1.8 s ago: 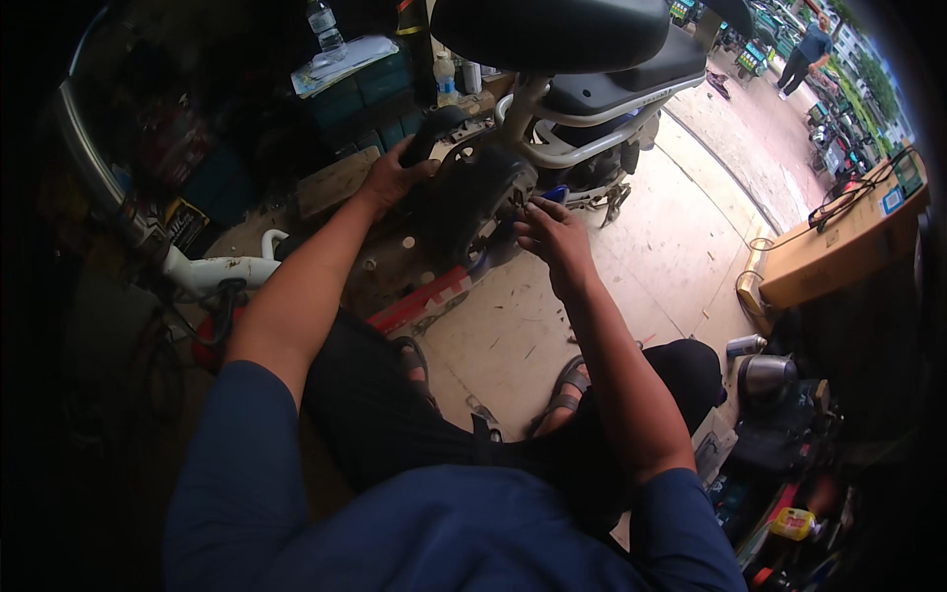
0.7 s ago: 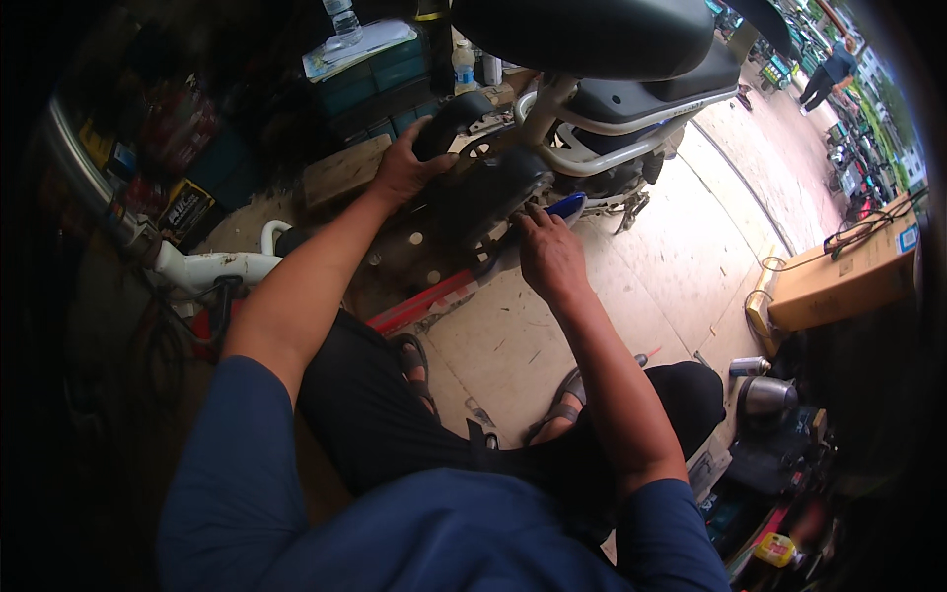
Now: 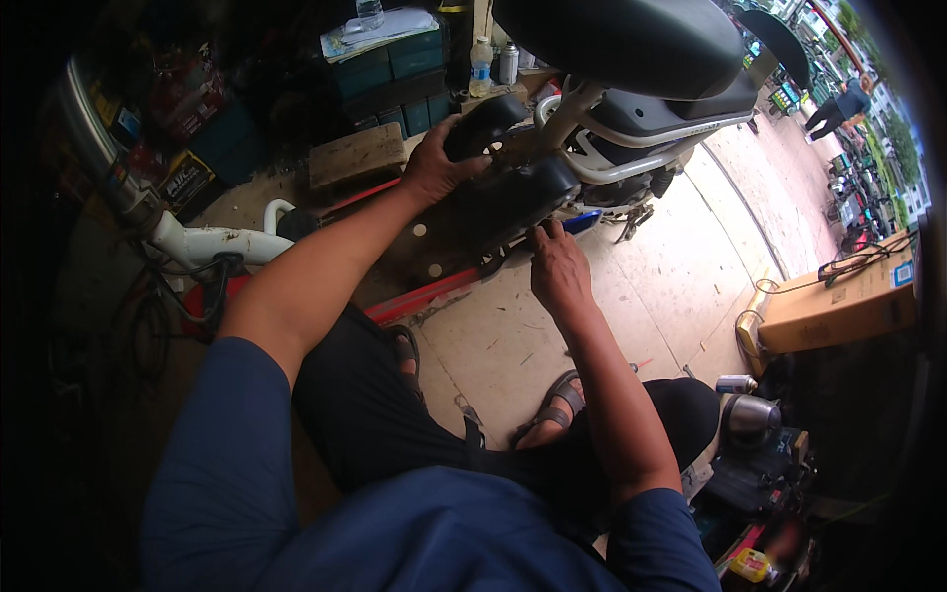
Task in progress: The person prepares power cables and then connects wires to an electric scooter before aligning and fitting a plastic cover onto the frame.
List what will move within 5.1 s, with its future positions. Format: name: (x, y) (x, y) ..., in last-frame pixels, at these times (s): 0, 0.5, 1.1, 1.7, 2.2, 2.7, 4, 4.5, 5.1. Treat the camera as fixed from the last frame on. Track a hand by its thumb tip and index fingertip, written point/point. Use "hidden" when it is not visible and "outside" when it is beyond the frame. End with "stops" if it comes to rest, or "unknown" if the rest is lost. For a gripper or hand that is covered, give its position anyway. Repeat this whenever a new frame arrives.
left hand: (487, 163)/(457, 116) (499, 160)/(471, 110) (501, 157)/(470, 130) (486, 159)/(474, 107) (467, 155)/(459, 110) (491, 155)/(480, 115) (481, 146)/(461, 113) (484, 147)/(471, 114) (494, 147)/(474, 117)
right hand: (546, 254)/(535, 235) (548, 257)/(534, 224) (547, 256)/(539, 233) (548, 263)/(538, 232) (548, 263)/(537, 226) (553, 269)/(540, 232) (543, 275)/(533, 228) (542, 273)/(532, 226) (571, 228)/(605, 203)

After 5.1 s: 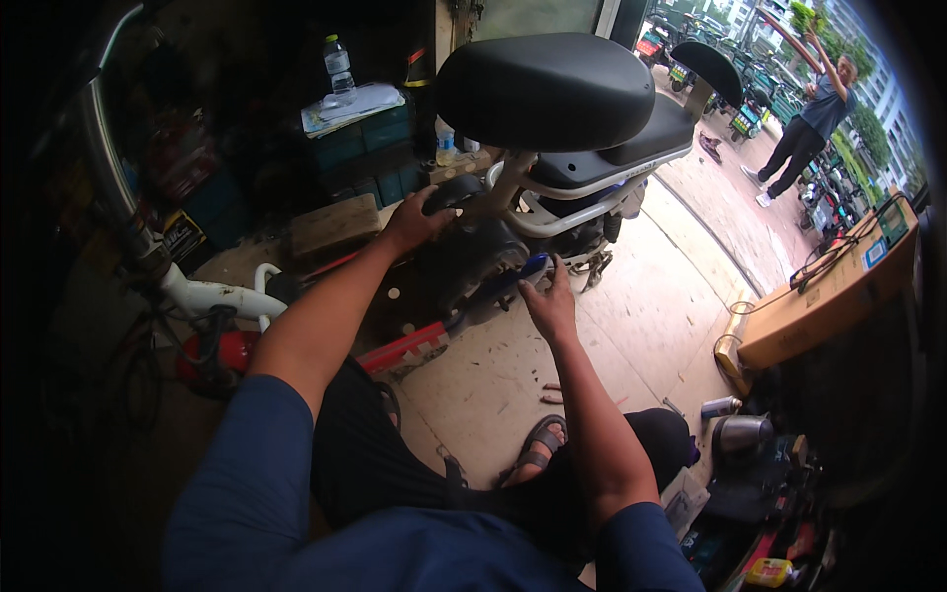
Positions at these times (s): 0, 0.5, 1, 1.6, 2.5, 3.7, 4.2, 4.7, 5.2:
black plastic scooter cover: (466, 247) (458, 244) (464, 252) (456, 257) (440, 270) (462, 258) (452, 253) (461, 259) (462, 255)
left hand: (451, 213)/(434, 187) (431, 194)/(432, 186) (443, 209)/(446, 199) (446, 213)/(450, 206) (437, 222)/(438, 218) (442, 224)/(447, 216) (439, 220)/(443, 215) (442, 222)/(449, 214) (444, 224)/(451, 216)
right hand: (525, 280)/(555, 253) (515, 274)/(532, 243) (513, 279)/(531, 243) (516, 282)/(528, 244) (503, 291)/(507, 256) (520, 283)/(536, 275) (484, 260)/(470, 271) (512, 254)/(499, 253) (497, 263)/(500, 265)

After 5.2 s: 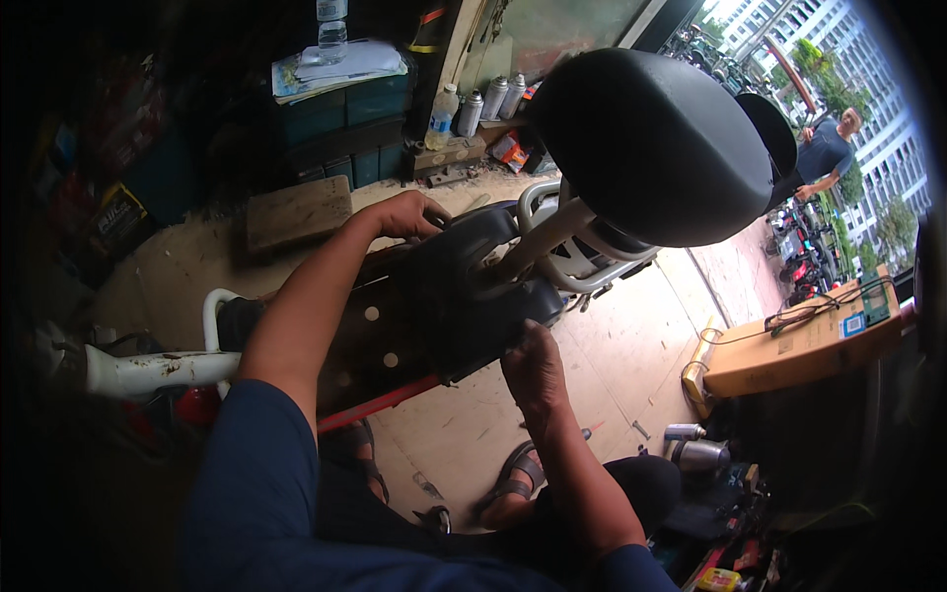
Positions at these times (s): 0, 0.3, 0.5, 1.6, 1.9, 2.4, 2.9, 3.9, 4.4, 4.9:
black plastic scooter cover: (471, 289) (466, 287) (466, 287) (485, 296) (489, 294) (486, 299) (488, 295) (481, 289) (469, 285) (466, 281)
left hand: (443, 239)/(450, 225) (443, 238)/(450, 225) (446, 235)/(449, 224) (504, 247)/(493, 215) (502, 248)/(486, 204) (481, 224)/(450, 203) (495, 356)/(430, 290) (449, 280)/(431, 276) (432, 291)/(424, 274) (427, 284)/(423, 273)
right hand: (526, 320)/(528, 320) (520, 325)/(519, 325) (521, 324)/(517, 322) (534, 341)/(574, 291) (541, 328)/(565, 291) (543, 324)/(566, 296) (540, 321)/(564, 295) (539, 332)/(558, 296) (531, 328)/(548, 296) (536, 329)/(547, 293)

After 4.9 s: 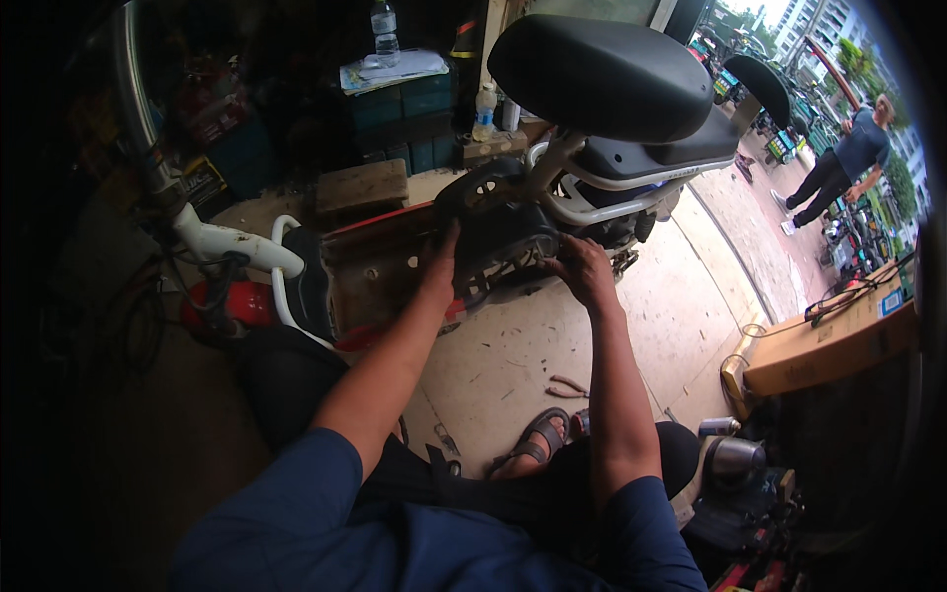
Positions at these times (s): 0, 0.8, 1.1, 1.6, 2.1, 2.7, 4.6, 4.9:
left hand: (455, 224)/(457, 224) (452, 221)/(452, 221) (453, 225)/(454, 221) (461, 228)/(451, 221) (461, 228)/(453, 223) (473, 291)/(465, 260) (497, 282)/(467, 260) (480, 265)/(447, 217)

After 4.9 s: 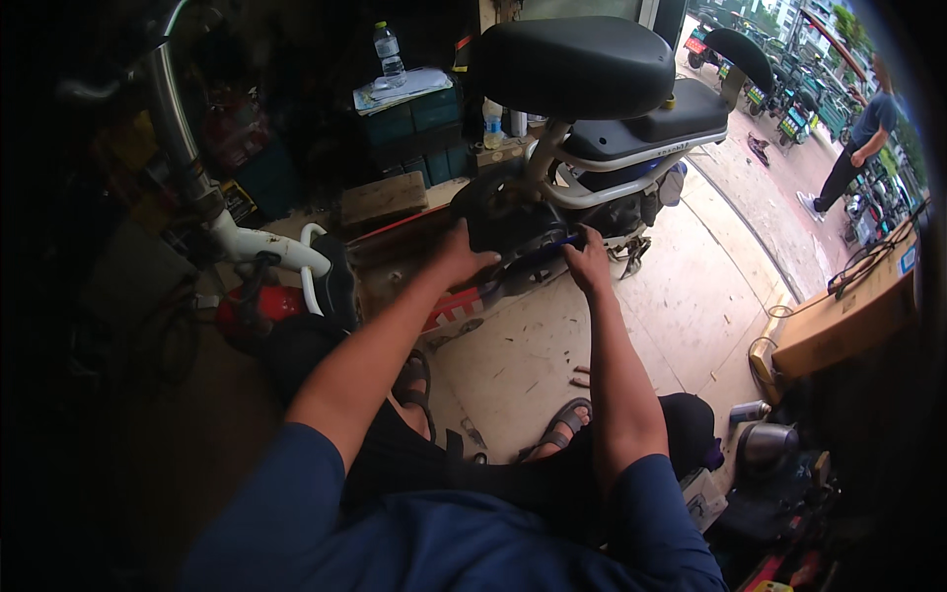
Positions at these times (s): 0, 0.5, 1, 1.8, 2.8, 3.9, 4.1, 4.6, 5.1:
left hand: (489, 258)/(456, 217) (502, 263)/(501, 181) (510, 263)/(508, 191) (521, 265)/(512, 195) (498, 197)/(485, 180) (481, 193)/(495, 177) (489, 186)/(510, 172) (542, 167)/(549, 172) (534, 166)/(547, 161)
right hand: (561, 245)/(574, 223) (556, 244)/(575, 227) (545, 250)/(577, 230) (546, 252)/(581, 231) (571, 229)/(577, 231) (484, 205)/(486, 175) stops

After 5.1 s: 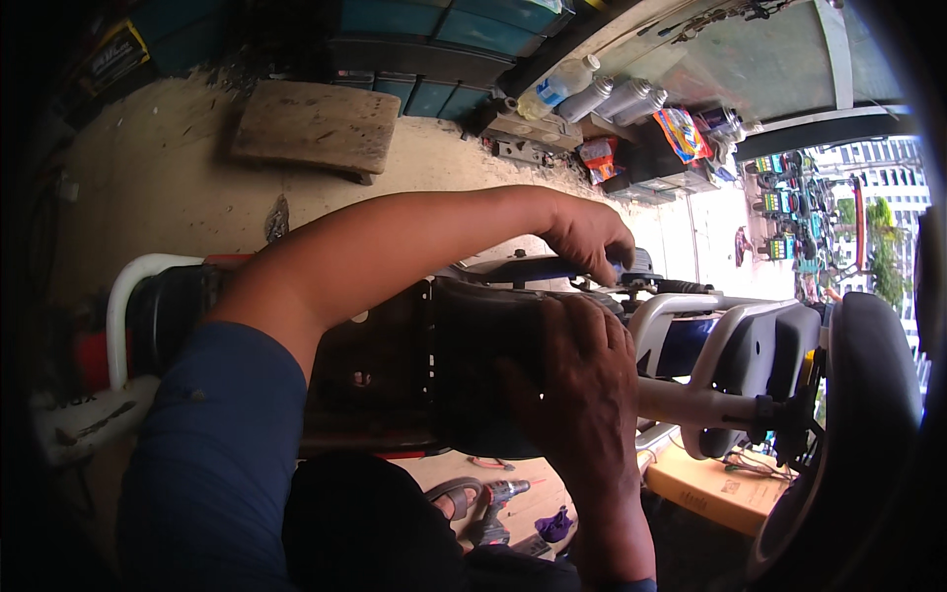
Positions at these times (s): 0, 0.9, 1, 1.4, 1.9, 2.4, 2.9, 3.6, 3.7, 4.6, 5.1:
black plastic scooter cover: (515, 370) (525, 366) (525, 366) (527, 369) (527, 372) (527, 372) (527, 372) (536, 373) (530, 364) stops
left hand: (609, 282)/(624, 269) (615, 289)/(621, 269) (615, 288)/(621, 268) (615, 296)/(613, 267) (606, 247)/(596, 234) (455, 396)/(440, 363) (442, 457)/(416, 420) (457, 403)/(440, 374) (450, 394)/(432, 367) (448, 405)/(433, 371) (447, 395)/(431, 356)
right hand: (522, 360)/(553, 306) (438, 415)/(423, 364) (451, 404)/(442, 361) (467, 416)/(454, 382) (544, 497)/(546, 487) (558, 552)/(569, 535) (553, 488)/(558, 465) (556, 424)/(591, 408) (564, 418)/(603, 400) (578, 398)/(592, 378) (576, 400)/(583, 383)

